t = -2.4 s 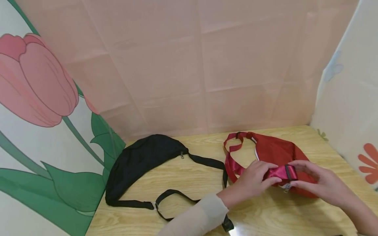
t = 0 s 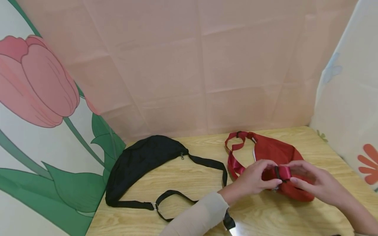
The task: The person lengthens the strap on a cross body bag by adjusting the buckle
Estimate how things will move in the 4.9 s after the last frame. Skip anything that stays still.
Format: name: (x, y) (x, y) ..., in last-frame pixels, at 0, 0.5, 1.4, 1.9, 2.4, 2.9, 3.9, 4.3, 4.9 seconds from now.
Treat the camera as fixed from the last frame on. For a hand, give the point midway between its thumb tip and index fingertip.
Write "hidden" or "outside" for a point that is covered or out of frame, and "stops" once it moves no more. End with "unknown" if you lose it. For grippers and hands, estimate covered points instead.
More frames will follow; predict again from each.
left hand: (287, 175) (288, 179) (290, 180) (289, 182) (288, 182) (284, 181) (283, 180) stops
right hand: (296, 175) (294, 180) (304, 180) (299, 183) (294, 184) (298, 182) (295, 182) (293, 181) (299, 181)

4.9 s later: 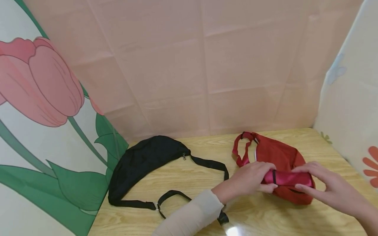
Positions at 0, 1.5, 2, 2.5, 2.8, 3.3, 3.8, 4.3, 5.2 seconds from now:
left hand: (283, 180) (282, 180) (279, 180) (277, 177) (278, 178) (280, 179) (274, 177) (273, 179) (262, 178)
right hand: (301, 183) (293, 184) (295, 183) (294, 182) (287, 182) (288, 181) (300, 169) (297, 168) (297, 174)

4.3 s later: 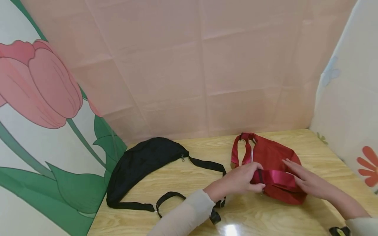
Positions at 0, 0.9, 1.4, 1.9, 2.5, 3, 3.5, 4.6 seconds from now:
red cross body bag: (276, 163) (282, 163) (284, 163) (287, 160) (288, 161) (289, 161) stops
left hand: (271, 178) (260, 178) (260, 178) (263, 174) (262, 173) (263, 177) stops
right hand: (294, 168) (294, 174) (299, 174) (287, 171) (274, 183) (278, 182) stops

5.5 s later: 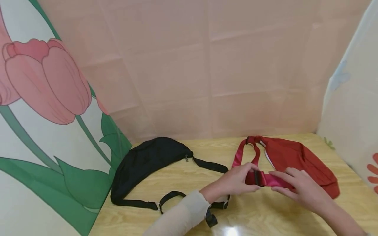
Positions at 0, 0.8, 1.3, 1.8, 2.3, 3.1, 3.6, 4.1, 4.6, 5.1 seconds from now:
red cross body bag: (297, 163) (296, 163) (296, 163) (296, 164) (297, 165) (298, 167) (299, 166) (301, 165) (309, 162) (315, 159)
left hand: (267, 179) (266, 179) (266, 179) (265, 184) (269, 193) (263, 209) (252, 185) (251, 187) (251, 185) (253, 183)
right hand: (279, 184) (277, 182) (281, 182) (283, 185) (290, 198) (294, 224) (289, 203) (299, 170) (309, 167) (315, 164)

